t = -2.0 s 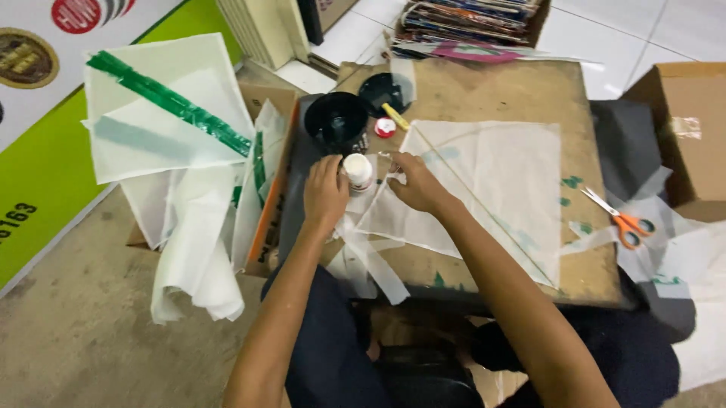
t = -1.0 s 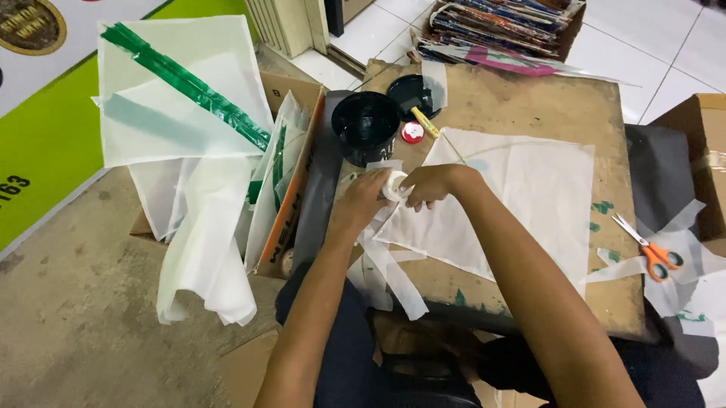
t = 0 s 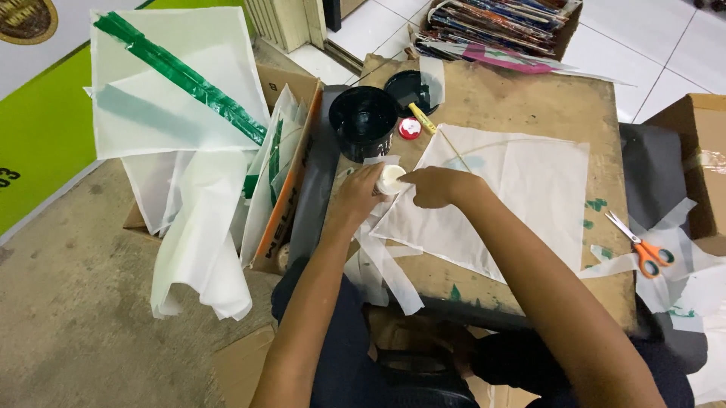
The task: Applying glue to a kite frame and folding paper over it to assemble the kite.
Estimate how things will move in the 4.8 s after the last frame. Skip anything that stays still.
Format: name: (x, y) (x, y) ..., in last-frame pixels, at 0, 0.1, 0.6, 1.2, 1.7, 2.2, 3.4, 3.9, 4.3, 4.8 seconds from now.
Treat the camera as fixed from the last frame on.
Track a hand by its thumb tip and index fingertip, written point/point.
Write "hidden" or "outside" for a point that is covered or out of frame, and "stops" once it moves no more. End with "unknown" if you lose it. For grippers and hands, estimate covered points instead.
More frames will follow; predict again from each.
white glue jar with red label: (389, 181) (389, 181) (389, 181) (388, 181) (387, 179) (385, 179) (371, 175) stops
left hand: (388, 202)/(382, 164) (388, 201)/(384, 163) (390, 200)/(384, 164) (386, 200)/(382, 163) (381, 197)/(383, 162) (379, 194)/(379, 163) (536, 209)/(543, 194) (568, 178)/(573, 167) (574, 161)/(579, 143) (566, 149)/(572, 141)
right hand: (420, 198)/(406, 177) (416, 204)/(402, 180) (423, 211)/(400, 176) (417, 195)/(404, 179) (402, 201)/(396, 184) (403, 198)/(395, 186) (610, 232)/(616, 212) (590, 209)/(588, 182) (594, 174)/(589, 152) (599, 168)/(594, 148)

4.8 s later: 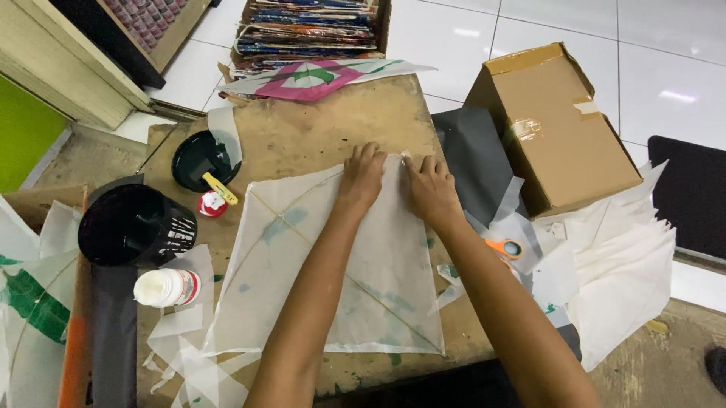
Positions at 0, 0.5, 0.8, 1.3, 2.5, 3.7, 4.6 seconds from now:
left hand: (381, 169)/(385, 158) (369, 168)/(373, 167) (391, 175)/(392, 165) (394, 180)/(393, 163) (396, 179)/(394, 160) (395, 179)/(393, 162) (393, 183)/(396, 168)
right hand: (417, 181)/(407, 160) (418, 181)/(407, 162) (419, 183)/(406, 162) (417, 189)/(403, 168) (430, 204)/(414, 180) (426, 203)/(409, 179) (430, 234)/(422, 194)

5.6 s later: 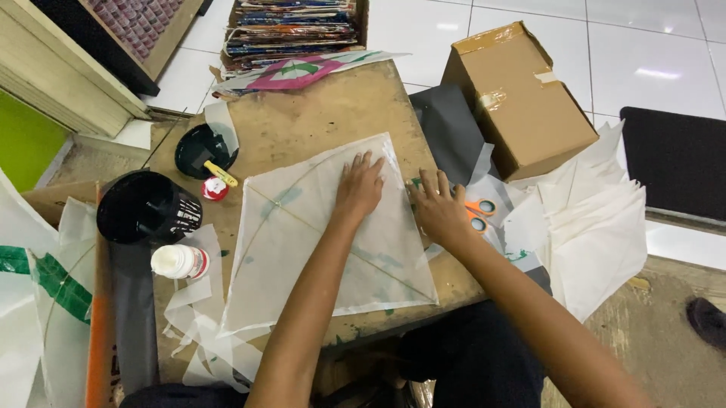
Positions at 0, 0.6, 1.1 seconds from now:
left hand: (381, 177)/(382, 159) (384, 200)/(384, 184) (362, 186)/(363, 173)
right hand: (419, 206)/(411, 189) (422, 235)/(408, 209) (433, 221)/(413, 187)

